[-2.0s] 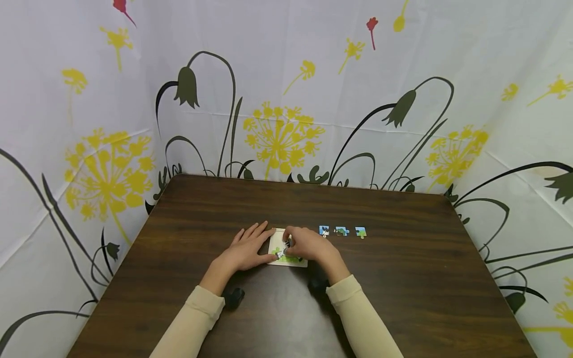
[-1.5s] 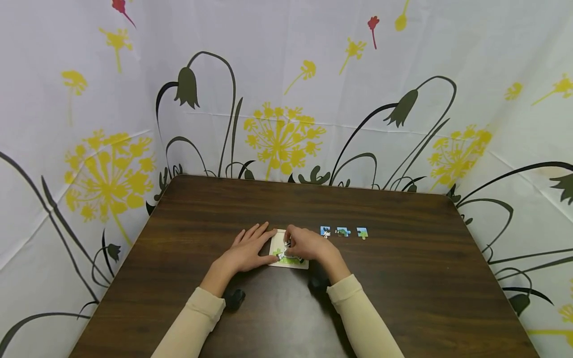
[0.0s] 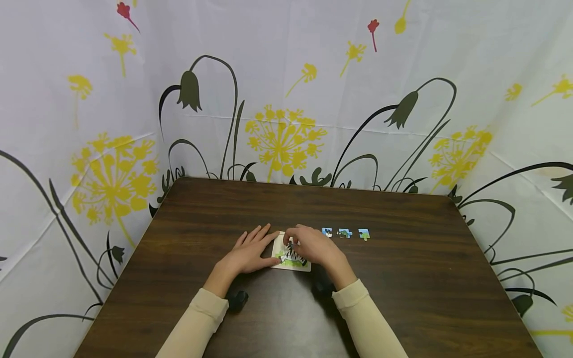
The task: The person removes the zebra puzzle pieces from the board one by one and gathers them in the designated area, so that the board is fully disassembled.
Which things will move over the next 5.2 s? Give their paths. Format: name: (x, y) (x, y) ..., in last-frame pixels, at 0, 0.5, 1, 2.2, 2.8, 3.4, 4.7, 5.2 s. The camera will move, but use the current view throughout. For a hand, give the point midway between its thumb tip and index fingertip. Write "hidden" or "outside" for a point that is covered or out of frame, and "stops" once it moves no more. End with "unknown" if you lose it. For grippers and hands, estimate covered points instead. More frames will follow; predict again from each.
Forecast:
black-and-white striped zebra body puzzle piece: (292, 249) (292, 247) (292, 248) (289, 251) (318, 245) (349, 252) stops
right hand: (278, 245) (281, 242) (281, 242) (280, 246) (310, 243) (342, 247) (329, 239) (290, 248)

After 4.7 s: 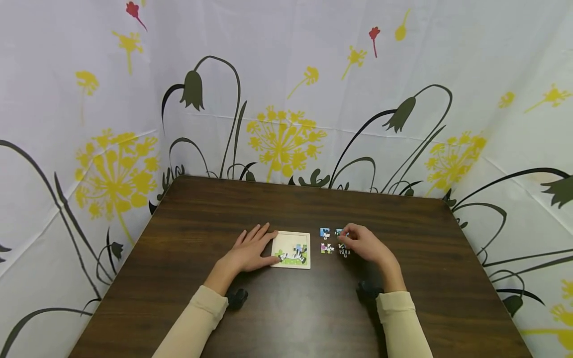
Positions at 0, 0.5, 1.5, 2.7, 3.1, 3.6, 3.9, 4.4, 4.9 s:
blue and green puzzle piece with zebra rump: (301, 249) (300, 248) (299, 249) (303, 251) (302, 247) (315, 247) (324, 247) (346, 246) (364, 250)
right hand: (327, 239) (289, 247) (286, 249) (290, 251) (291, 245) (303, 248) (315, 248) (339, 247) (356, 249)

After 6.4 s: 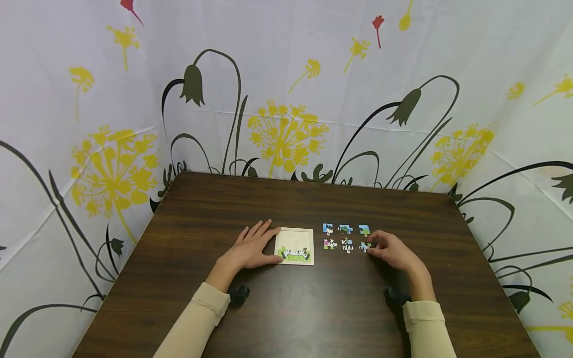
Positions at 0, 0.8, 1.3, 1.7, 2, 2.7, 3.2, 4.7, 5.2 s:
green corner puzzle piece with zebra front hoof: (283, 253) (283, 253) (283, 253) (283, 254) (283, 254) (283, 253) (284, 253) (283, 253) (292, 243)
right hand: (354, 245) (335, 240) (277, 248) (273, 250) (273, 250) (274, 249) (275, 248) (274, 247) (282, 236)

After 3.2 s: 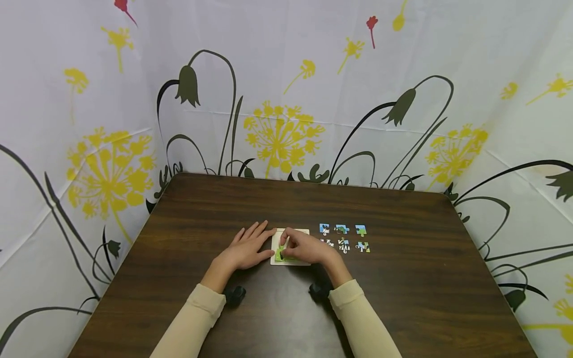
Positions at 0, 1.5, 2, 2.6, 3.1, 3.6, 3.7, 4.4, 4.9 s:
green corner puzzle piece with zebra front hoof: (280, 254) (279, 254) (288, 243) (307, 250) (323, 257) (328, 259) stops
right hand: (271, 248) (271, 247) (278, 237) (300, 243) (313, 250) (320, 253) (320, 255) (318, 260) (299, 247)

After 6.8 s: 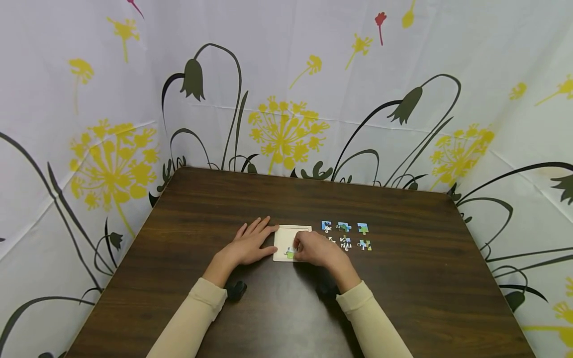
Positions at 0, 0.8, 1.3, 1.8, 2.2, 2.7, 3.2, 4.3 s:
grass edge puzzle piece with zebra legs: (291, 254) (290, 253) (303, 244) (332, 251) (351, 257) (349, 260) (348, 260) hidden
right hand: (284, 252) (283, 247) (297, 241) (323, 247) (342, 252) (340, 255) (338, 259) (294, 248)

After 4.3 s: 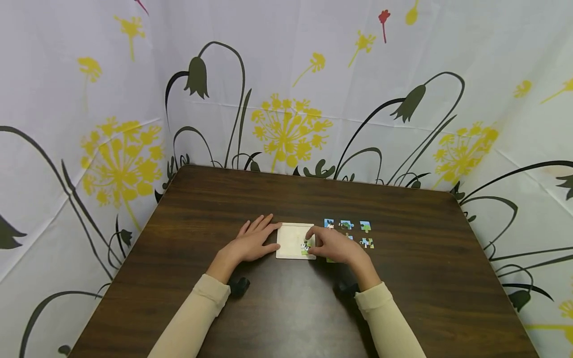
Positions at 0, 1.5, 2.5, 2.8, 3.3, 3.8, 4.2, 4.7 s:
green corner puzzle piece with zebra hind hoof: (306, 249) (304, 249) (300, 248) (305, 245) (331, 247) (362, 251) (371, 257) (369, 258)
right hand: (297, 246) (295, 243) (290, 243) (295, 241) (320, 244) (350, 246) (358, 248) (358, 256)

